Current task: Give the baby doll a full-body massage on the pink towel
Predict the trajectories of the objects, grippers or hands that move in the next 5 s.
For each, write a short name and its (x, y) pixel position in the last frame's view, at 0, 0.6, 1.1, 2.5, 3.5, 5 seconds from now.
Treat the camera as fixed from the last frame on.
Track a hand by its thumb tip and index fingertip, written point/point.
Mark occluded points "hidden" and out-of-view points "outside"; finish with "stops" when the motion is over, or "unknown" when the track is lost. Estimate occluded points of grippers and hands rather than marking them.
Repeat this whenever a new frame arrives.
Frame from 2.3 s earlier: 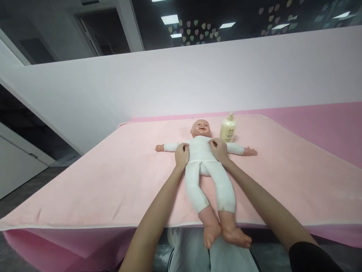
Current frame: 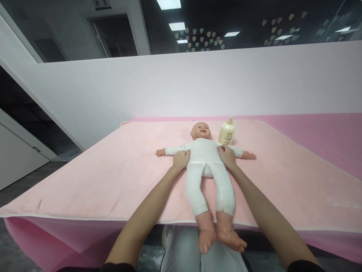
left hand: (188, 150)/(188, 158) (199, 124)/(198, 120) (198, 125)/(199, 122) (203, 136)/(196, 123) (201, 135)/(194, 123) (197, 125)/(198, 123)
right hand: (219, 147)/(218, 150) (207, 123)/(204, 123) (202, 125)/(201, 122) (202, 134)/(205, 124) (201, 134)/(207, 125) (211, 128)/(208, 127)

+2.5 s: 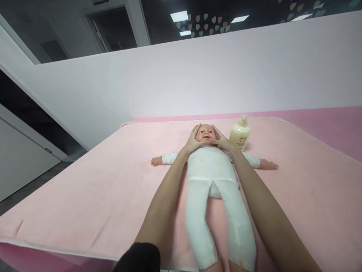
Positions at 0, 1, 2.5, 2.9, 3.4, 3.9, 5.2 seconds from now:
left hand: (209, 141)/(201, 124) (206, 140)/(198, 124) (201, 129)/(202, 125) (244, 119)/(252, 124) (230, 147)/(236, 148) (215, 164)/(210, 152) (220, 174)/(225, 168)
right hand: (208, 139)/(212, 125) (207, 138)/(214, 126) (219, 132)/(216, 130) (252, 119)/(241, 113) (260, 104)/(247, 93) (207, 142)/(195, 142) (220, 154)/(220, 149)

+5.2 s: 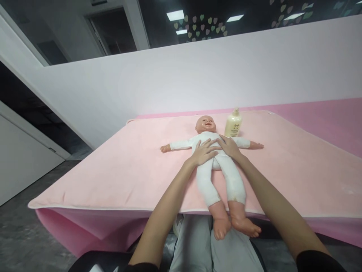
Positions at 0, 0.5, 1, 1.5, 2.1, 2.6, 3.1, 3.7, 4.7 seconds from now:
left hand: (218, 151)/(222, 148) (202, 141)/(203, 136) (198, 141)/(201, 136) (197, 144)/(204, 140) (213, 147)/(214, 142) (208, 143)/(210, 143) (210, 143)/(208, 152) (189, 133)/(181, 129) (200, 143)/(198, 146)
right hand: (217, 139)/(217, 136) (207, 145)/(205, 149) (204, 148)/(200, 144) (214, 138)/(215, 134) (212, 142)/(208, 137) (216, 140)/(213, 139) (212, 146)/(218, 152) (220, 136)/(225, 120) (223, 141)/(223, 145)

